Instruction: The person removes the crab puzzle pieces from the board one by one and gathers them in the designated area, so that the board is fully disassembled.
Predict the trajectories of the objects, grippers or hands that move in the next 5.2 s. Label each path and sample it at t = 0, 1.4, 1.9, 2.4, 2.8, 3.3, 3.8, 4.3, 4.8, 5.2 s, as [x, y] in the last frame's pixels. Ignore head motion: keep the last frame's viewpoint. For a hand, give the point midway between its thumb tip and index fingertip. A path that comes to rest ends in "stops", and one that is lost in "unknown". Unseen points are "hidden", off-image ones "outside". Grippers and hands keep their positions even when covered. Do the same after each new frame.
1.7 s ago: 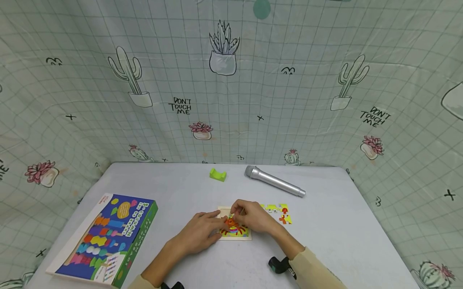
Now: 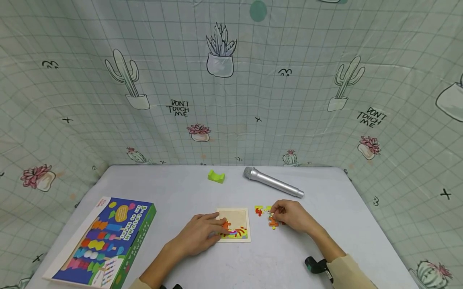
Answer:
right hand: [274, 214] [273, 214] [273, 215] [273, 221] [273, 221] [273, 220] [273, 220] [259, 217] [237, 217] [228, 222]

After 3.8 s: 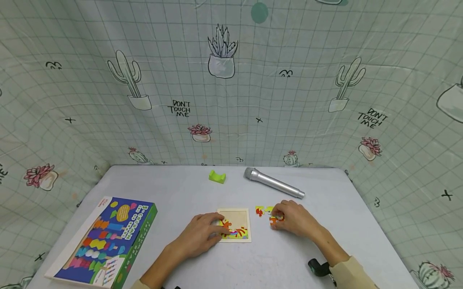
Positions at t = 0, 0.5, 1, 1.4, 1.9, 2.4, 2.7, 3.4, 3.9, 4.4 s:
yellow side puzzle piece with crab arm: [225, 224] [225, 224] [225, 224] [225, 224] [224, 224] [224, 224] [224, 224] [233, 219] [254, 216] [260, 221]
right hand: [273, 220] [259, 217] [237, 218] [228, 222] [228, 222] [228, 221] [227, 222] [237, 216] [258, 213] [263, 216]

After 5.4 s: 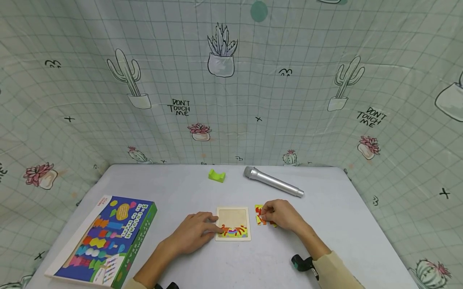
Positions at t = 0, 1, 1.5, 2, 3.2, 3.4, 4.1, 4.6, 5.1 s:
yellow corner puzzle piece with crab legs and blue mark: [243, 231] [243, 231] [243, 231] [242, 231] [242, 231] [242, 230] [245, 232] [277, 231] [290, 233]
left hand: [221, 232] [221, 232] [227, 230] stops
right hand: [264, 215] [264, 216] [249, 225] [245, 227] [245, 226] [245, 224] [248, 224] [276, 224] [290, 224]

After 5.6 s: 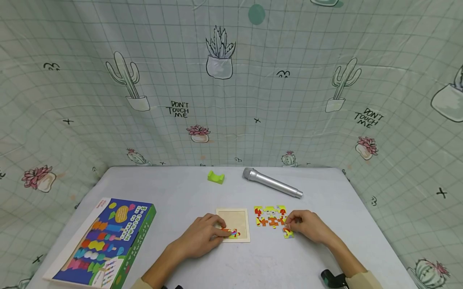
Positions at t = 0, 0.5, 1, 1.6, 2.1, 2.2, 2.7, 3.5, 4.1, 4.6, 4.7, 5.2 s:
puzzle piece with purple and white crab mouth: [234, 234] [234, 234] [233, 234] [233, 231] [233, 232] [233, 232] [233, 234] [241, 230] [270, 226] [273, 231] stops
right hand: [288, 224] [287, 224] [282, 223] [250, 226] [239, 229] [239, 229] [239, 231] [248, 225] [273, 221] [276, 225] stops

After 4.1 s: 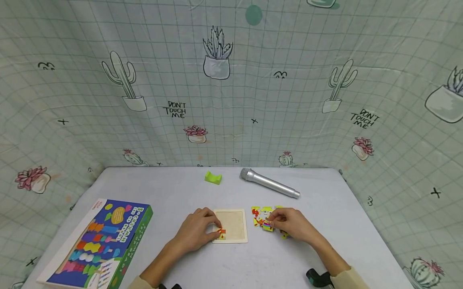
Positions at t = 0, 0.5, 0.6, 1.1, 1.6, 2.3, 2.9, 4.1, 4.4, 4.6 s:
right hand: [270, 221] [273, 226] [274, 227] [275, 227] [274, 228] [272, 230] [270, 234] [238, 227] [229, 229] [225, 231]

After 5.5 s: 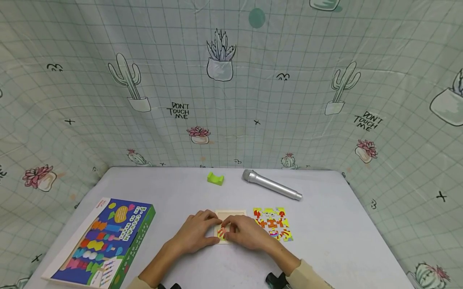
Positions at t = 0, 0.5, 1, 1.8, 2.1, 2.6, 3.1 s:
yellow corner puzzle piece with orange crab legs: [223, 233] [224, 234] [249, 226] [261, 236] [261, 237] [261, 237] hidden
right hand: [225, 229] [227, 229] [252, 219] [261, 229] stops

